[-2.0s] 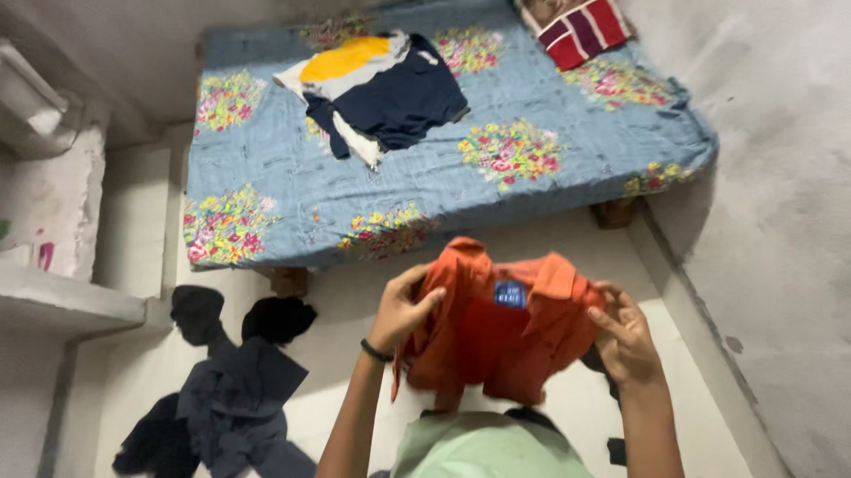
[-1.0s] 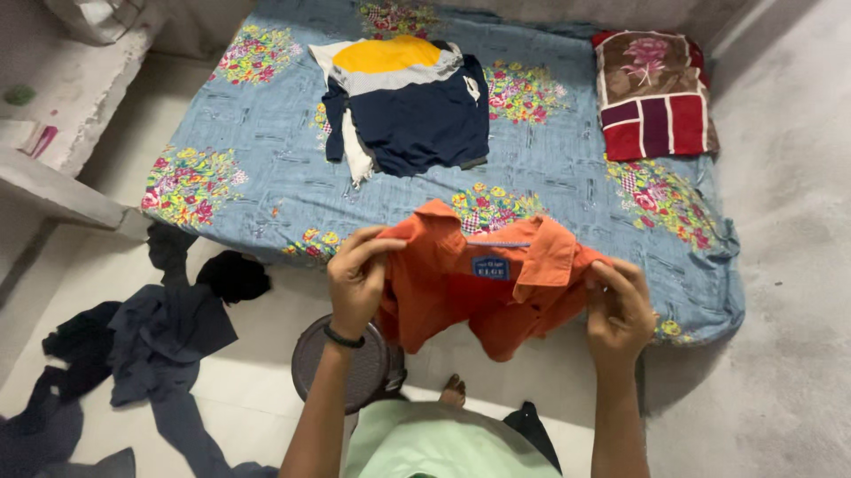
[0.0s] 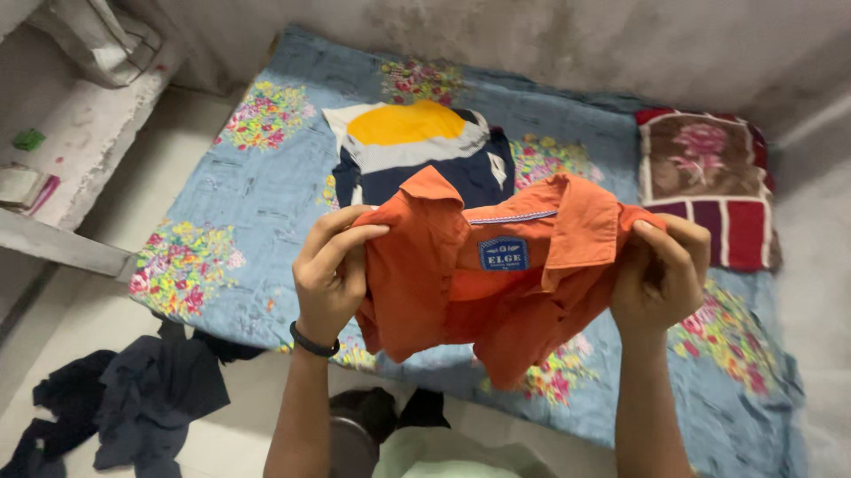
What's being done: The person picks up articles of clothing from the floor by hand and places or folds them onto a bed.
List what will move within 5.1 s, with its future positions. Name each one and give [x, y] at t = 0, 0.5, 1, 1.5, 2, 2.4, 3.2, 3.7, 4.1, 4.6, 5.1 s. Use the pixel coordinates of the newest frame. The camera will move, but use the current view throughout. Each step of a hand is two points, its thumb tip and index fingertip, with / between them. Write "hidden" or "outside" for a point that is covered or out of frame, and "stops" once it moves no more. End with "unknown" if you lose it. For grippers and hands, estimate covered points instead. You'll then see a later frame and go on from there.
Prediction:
orange button-up shirt: [489, 272] [428, 175] [430, 198] [432, 197] [425, 193] stops
left hand: [355, 236]/[375, 226] [366, 79]/[379, 60] [411, 197]/[399, 177] [418, 260]/[407, 236] [432, 298]/[419, 272] [415, 348]/[384, 328] outside outside outside outside outside
right hand: [640, 231]/[644, 223] [498, 73]/[491, 49] [449, 193]/[455, 172] [454, 268]/[457, 246] [464, 287]/[468, 257] [468, 330]/[463, 295] [426, 440]/[397, 410] outside outside outside outside

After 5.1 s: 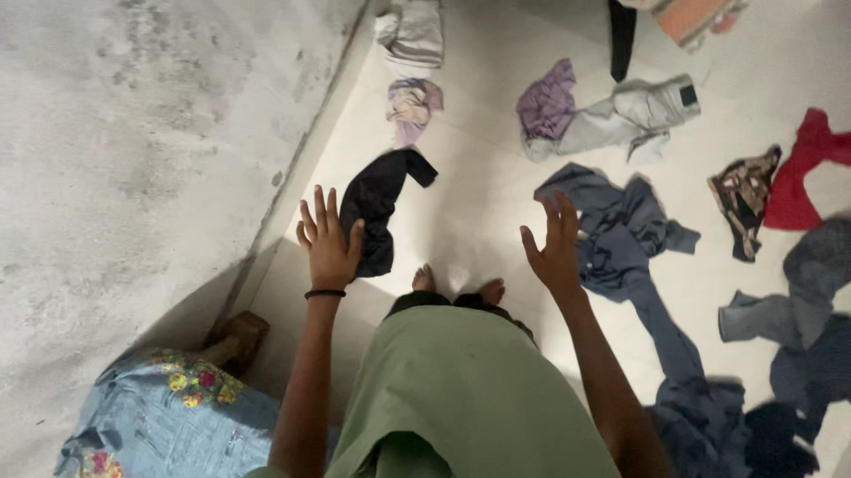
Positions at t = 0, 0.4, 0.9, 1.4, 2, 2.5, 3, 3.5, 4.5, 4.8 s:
pastel tie-dye T-shirt: [414, 108] [414, 108] [414, 108] [414, 108] [414, 108] [414, 108] [414, 108] [414, 108] [410, 81] [414, 54]
left hand: [361, 222]/[331, 190] [367, 195]/[341, 160] [401, 169]/[373, 138] [445, 105]/[417, 72] [408, 48]/[380, 18] outside [441, 46]/[410, 39] [428, 109]/[407, 108] [419, 97]/[414, 95] [427, 86]/[412, 76]
right hand: [522, 229]/[543, 197] [471, 196]/[487, 163] [474, 138]/[488, 100] [494, 85]/[499, 35] [471, 16]/outside outside outside [458, 47]/[452, 35] [449, 64]/[445, 62] [451, 14]/[446, 14]

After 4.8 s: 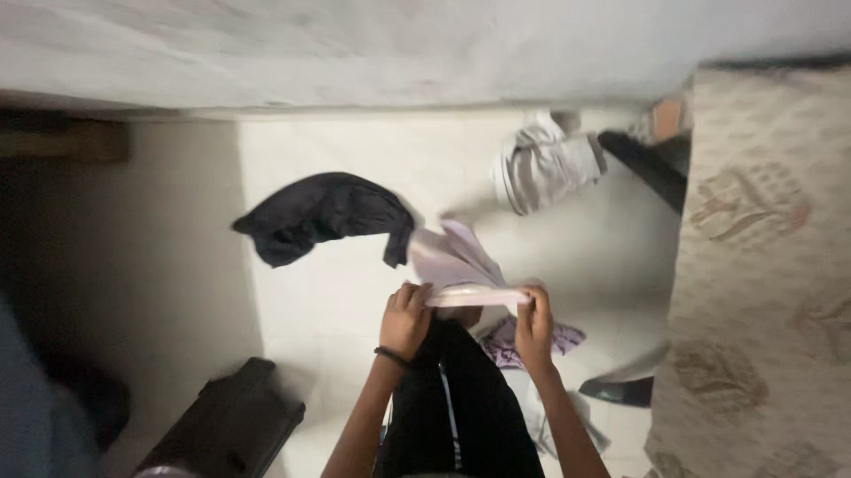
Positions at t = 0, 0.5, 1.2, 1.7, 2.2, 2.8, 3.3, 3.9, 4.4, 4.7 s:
pastel tie-dye T-shirt: [459, 270] [460, 399] [397, 463] outside outside outside outside outside outside outside
left hand: [424, 309]/[427, 286] [387, 392]/[369, 370] outside outside outside outside outside outside outside outside
right hand: [522, 300]/[522, 290] [519, 363]/[519, 351] [453, 359]/[453, 346] outside outside outside outside outside outside outside

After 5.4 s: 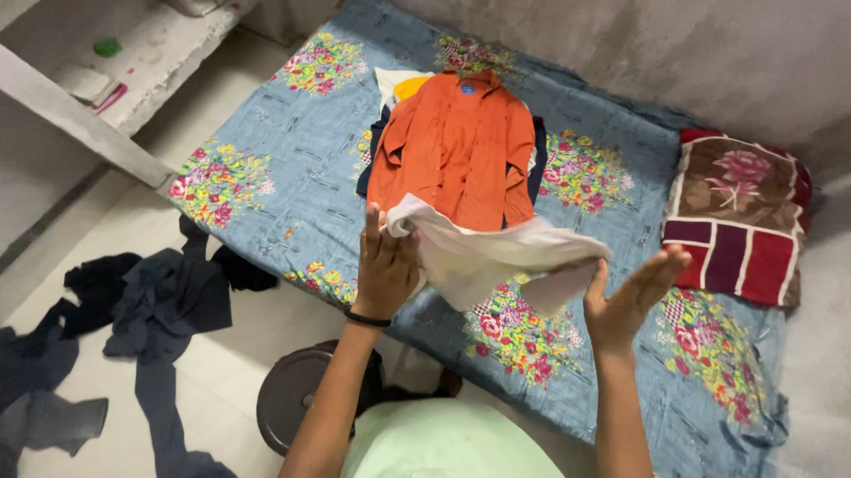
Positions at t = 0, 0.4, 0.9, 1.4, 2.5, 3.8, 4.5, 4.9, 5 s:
orange button-up shirt: [456, 150] [456, 150] [456, 150] [456, 150] [496, 192] [494, 157] stops
pastel tie-dye T-shirt: [495, 259] [441, 225] [447, 201] [451, 161] [455, 167] [449, 128] stops
navy, grey and yellow sweatshirt: [406, 92] [406, 92] [406, 92] [406, 92] [542, 171] [530, 154] stops
left hand: [409, 250]/[419, 228] [443, 225]/[466, 215] [380, 121]/[382, 85] [429, 107]/[430, 89] [432, 190]/[414, 180] [415, 232]/[398, 193] [319, 301]/[279, 272] [274, 384]/[225, 374] [271, 397]/[217, 392]
right hand: [604, 265]/[664, 251] [453, 275]/[479, 227] [529, 201]/[526, 196] [536, 117]/[550, 113] [475, 203]/[498, 199] [451, 244]/[455, 207] [393, 275]/[389, 235] [341, 323]/[318, 289] [332, 329]/[306, 296]

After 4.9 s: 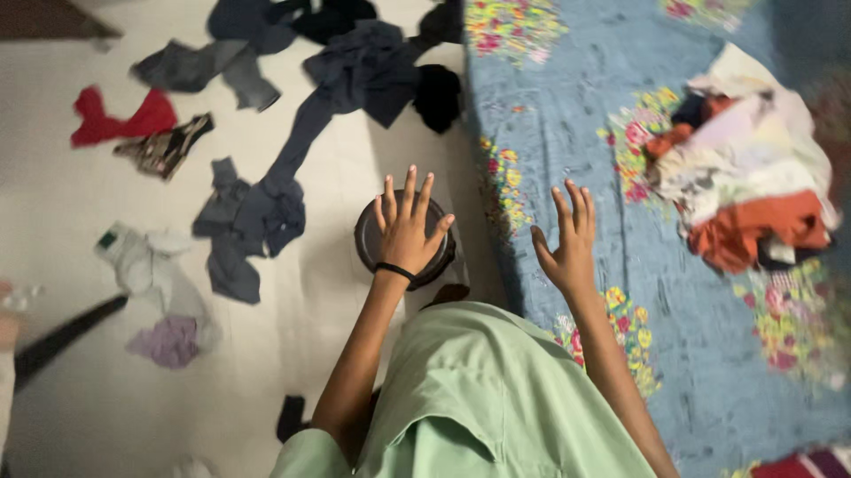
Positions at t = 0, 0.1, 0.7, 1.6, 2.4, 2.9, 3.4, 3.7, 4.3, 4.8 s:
left hand: [451, 218]/[430, 175] [444, 224]/[418, 183] [395, 334]/[342, 317] outside [116, 408]/[63, 423] [89, 334]/[35, 342] outside outside outside outside
right hand: [534, 227]/[556, 187] [523, 224]/[542, 183] [452, 296]/[448, 253] [282, 402]/[250, 372] [136, 319]/[89, 290] [126, 261]/[87, 228] [26, 205]/outside outside outside outside

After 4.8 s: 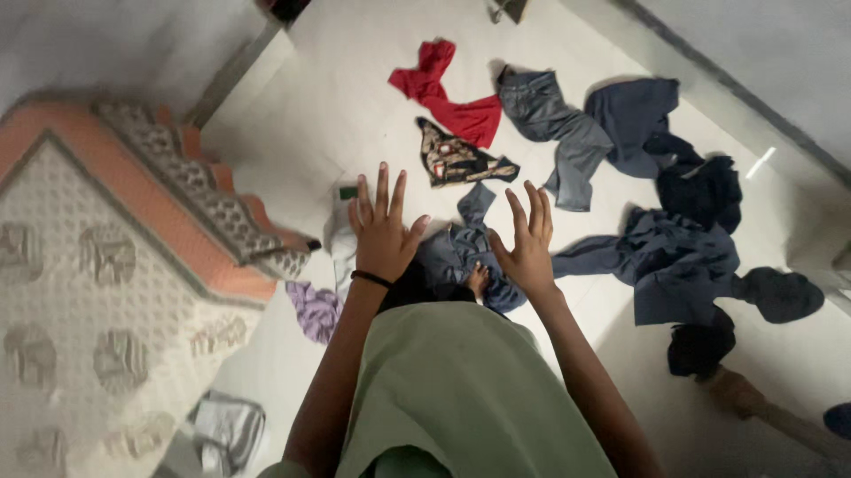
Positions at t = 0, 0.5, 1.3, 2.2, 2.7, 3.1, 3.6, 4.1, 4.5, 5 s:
left hand: [427, 219]/[401, 176] [348, 144]/[327, 96] [336, 12]/outside outside outside outside outside outside [408, 40]/[429, 34] [422, 59]/[425, 56]
right hand: [489, 235]/[509, 196] [425, 153]/[449, 110] [399, 2]/outside outside outside outside outside [378, 20]/[396, 35] [399, 66]/[412, 79] [411, 84]/[418, 92]

